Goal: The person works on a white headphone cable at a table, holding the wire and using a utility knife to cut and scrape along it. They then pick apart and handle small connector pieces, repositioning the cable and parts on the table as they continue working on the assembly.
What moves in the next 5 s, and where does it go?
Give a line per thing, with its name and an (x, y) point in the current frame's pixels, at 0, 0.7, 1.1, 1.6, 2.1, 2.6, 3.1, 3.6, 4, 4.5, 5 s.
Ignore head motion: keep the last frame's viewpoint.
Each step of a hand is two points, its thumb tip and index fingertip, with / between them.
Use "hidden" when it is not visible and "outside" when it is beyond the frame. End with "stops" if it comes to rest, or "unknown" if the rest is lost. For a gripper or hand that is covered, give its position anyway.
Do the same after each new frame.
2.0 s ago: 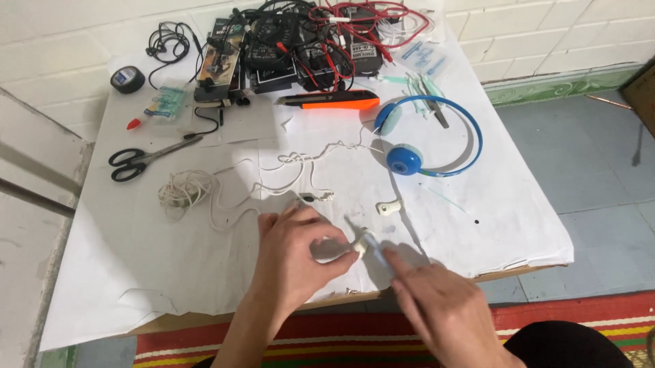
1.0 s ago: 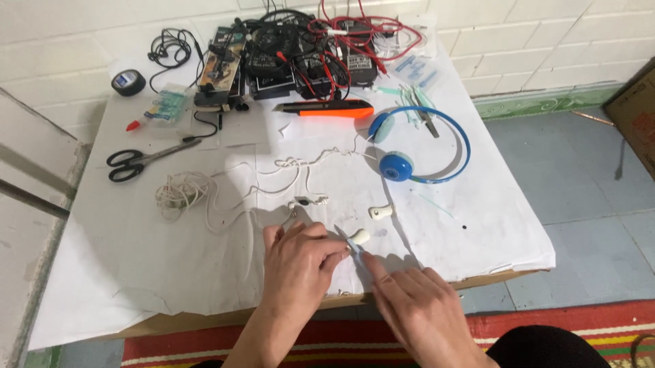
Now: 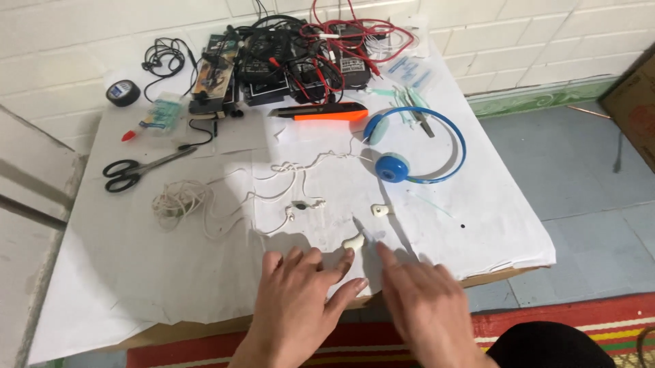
light blue utility knife: (379, 251) (366, 256) (369, 253) (385, 257) (364, 271) (351, 268) (358, 260) (362, 259) (361, 259) (362, 259) (361, 266)
white plastic casing half: (353, 243) (364, 229) (364, 229) (316, 277) (329, 259) (335, 250) (338, 252) stops
left hand: (360, 281)/(347, 263) (361, 284)/(341, 261) (343, 278)/(329, 254) (317, 291)/(307, 271) (335, 282)/(317, 269) (329, 268)/(329, 264) (330, 268)/(330, 260) stops
right hand: (386, 280)/(377, 248) (374, 286)/(370, 254) (388, 279)/(381, 250) (399, 283)/(406, 235) (384, 292)/(383, 263) (375, 295)/(363, 262) (377, 293)/(369, 255) (378, 294)/(371, 256) (377, 297)/(371, 254) (378, 297)/(372, 256) (372, 292)/(366, 255)

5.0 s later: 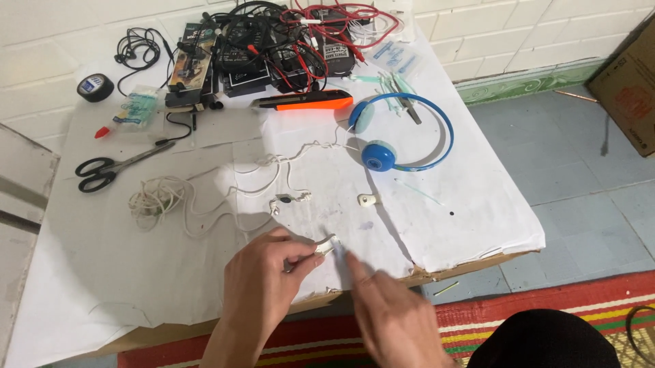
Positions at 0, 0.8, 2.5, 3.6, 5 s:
light blue utility knife: (345, 262) (349, 260) (422, 210) stops
white plastic casing half: (326, 245) (331, 246) (311, 237) stops
left hand: (315, 263)/(314, 254) (318, 265)/(318, 260) (243, 195)/(235, 157) (270, 215)/(262, 199) (284, 234)/(280, 218)
right hand: (359, 287)/(352, 250) (367, 294)/(357, 254) (349, 299)/(317, 284) (291, 202)/(287, 190) (313, 201)/(301, 198)

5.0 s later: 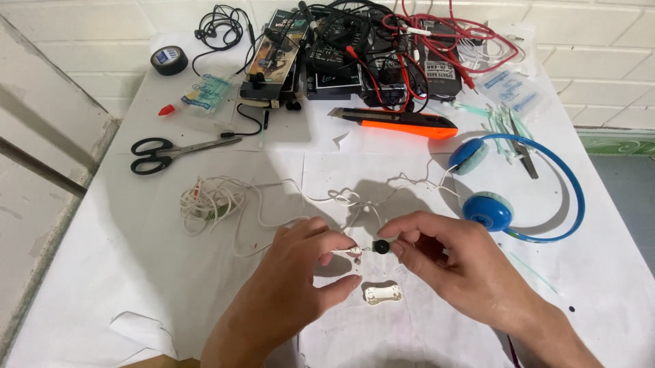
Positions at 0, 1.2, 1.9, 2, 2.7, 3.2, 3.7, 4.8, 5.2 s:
white headphone cable with inline volume control: (375, 247) (379, 268) (377, 277) (377, 279) (378, 285) (377, 283) (392, 249) (388, 286) (386, 290)
left hand: (354, 286)/(353, 264) (352, 292)/(357, 284) (362, 292)/(355, 293) (362, 294)/(355, 295) (362, 299)/(359, 300) (360, 295)/(357, 289) (366, 276)/(378, 242) (369, 294)/(370, 269) (368, 290)/(370, 269)
right hand: (398, 253)/(381, 244) (401, 274)/(391, 268) (400, 288)/(388, 280) (400, 288)/(388, 282) (398, 298)/(387, 293) (399, 297)/(387, 287) (413, 260)/(404, 249) (410, 298)/(405, 293) (409, 307)/(406, 302)

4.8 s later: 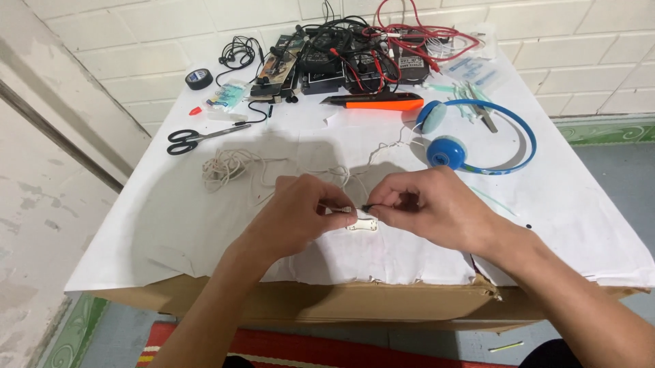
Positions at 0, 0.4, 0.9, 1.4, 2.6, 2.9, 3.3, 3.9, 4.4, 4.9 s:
white headphone cable with inline volume control: (361, 209) (361, 213) (360, 219) (359, 226) (359, 222) stops
right hand: (378, 214)/(375, 213) (378, 220)/(376, 218) (376, 226)/(377, 227) (373, 234)/(370, 228) (377, 232)/(368, 230) (377, 232)/(358, 226) (376, 225)/(360, 227) (375, 224)/(366, 228) (377, 226)/(362, 222) (376, 231)/(358, 228)

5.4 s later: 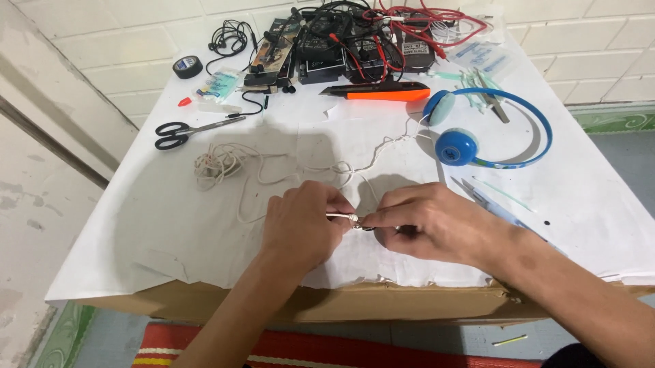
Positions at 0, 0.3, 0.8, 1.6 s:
right hand: (384, 225)/(368, 229) (382, 227)/(368, 220) (382, 219)/(369, 210) (392, 224)/(363, 222)

